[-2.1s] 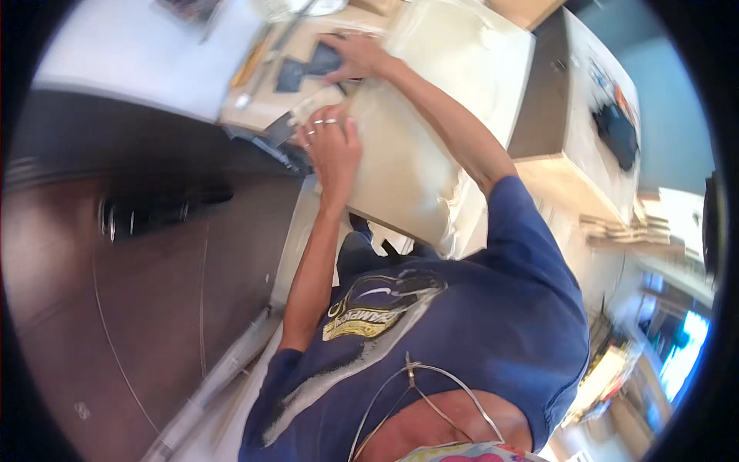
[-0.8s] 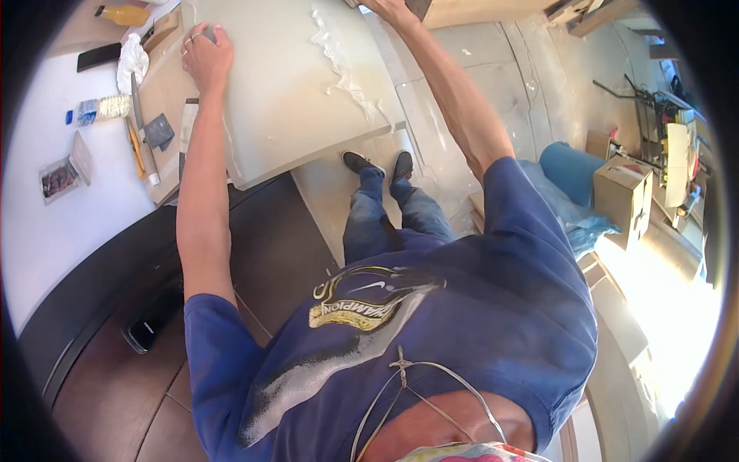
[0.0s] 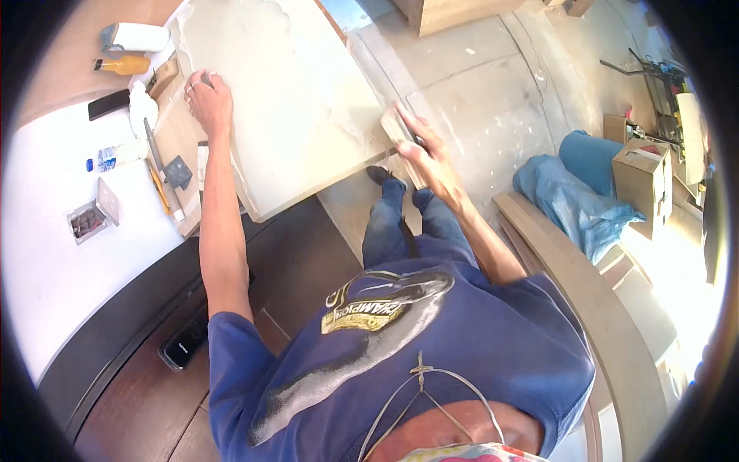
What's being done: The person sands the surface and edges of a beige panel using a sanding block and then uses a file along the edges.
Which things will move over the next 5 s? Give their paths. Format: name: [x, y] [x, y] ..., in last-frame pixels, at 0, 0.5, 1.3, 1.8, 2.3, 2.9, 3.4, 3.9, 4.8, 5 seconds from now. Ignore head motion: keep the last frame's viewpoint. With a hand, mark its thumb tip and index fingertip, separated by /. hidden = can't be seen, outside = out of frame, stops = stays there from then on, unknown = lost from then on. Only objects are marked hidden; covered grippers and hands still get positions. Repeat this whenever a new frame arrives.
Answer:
dark gray wooden sanding block: [401, 129] [396, 120] [338, 29] [339, 36] [318, 3] outside outside [328, 30] [331, 31] [389, 109]
right hand: [391, 141]/[392, 95] [386, 144]/[391, 98] [324, 55]/[333, 19] [326, 64]/[334, 25] [300, 29]/outside outside outside [318, 48]/[323, 15] [327, 53]/[329, 15] [377, 134]/[380, 85]

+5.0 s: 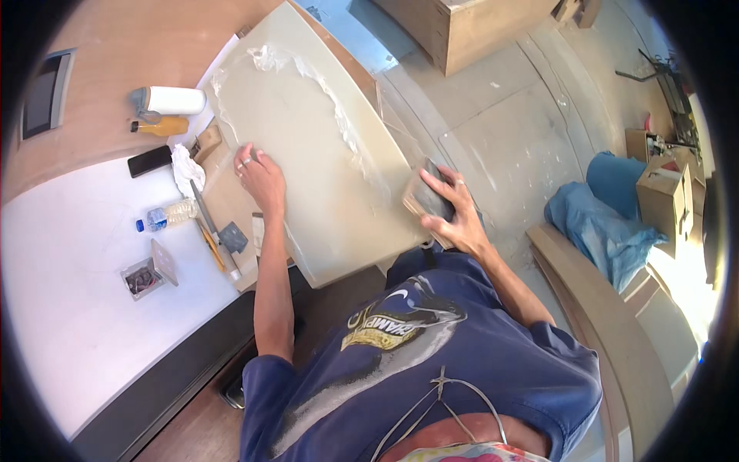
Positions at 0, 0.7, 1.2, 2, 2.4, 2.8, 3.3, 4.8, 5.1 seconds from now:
dark gray wooden sanding block: [430, 196] [343, 68] [317, 47] [304, 32] [310, 30] [286, 6] [289, 15] [353, 91] [289, 14]
left hand: [261, 153]/[250, 146] [258, 172]/[250, 161] [257, 171]/[249, 161] [258, 175]/[250, 165] [259, 170]/[251, 159] [261, 158]/[252, 149] [260, 160]/[251, 150] [260, 169]/[251, 159] [258, 163]/[249, 152]
right hand: [421, 222]/[420, 170] [331, 88]/[332, 54] [303, 62]/[308, 33] [295, 41]/[302, 23] [303, 51]/[303, 21] [276, 12]/outside [283, 37]/[280, 10] [339, 115]/[333, 72] [288, 25]/outside

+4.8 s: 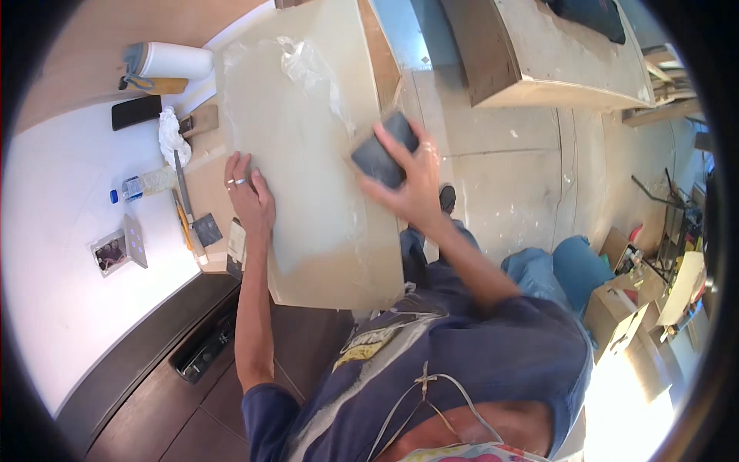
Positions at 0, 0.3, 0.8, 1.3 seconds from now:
dark gray wooden sanding block: [386, 151] [355, 3] [360, 14] [371, 14]
right hand: [359, 170]/[374, 119] [347, 18]/outside [348, 23]/outside [352, 10]/outside

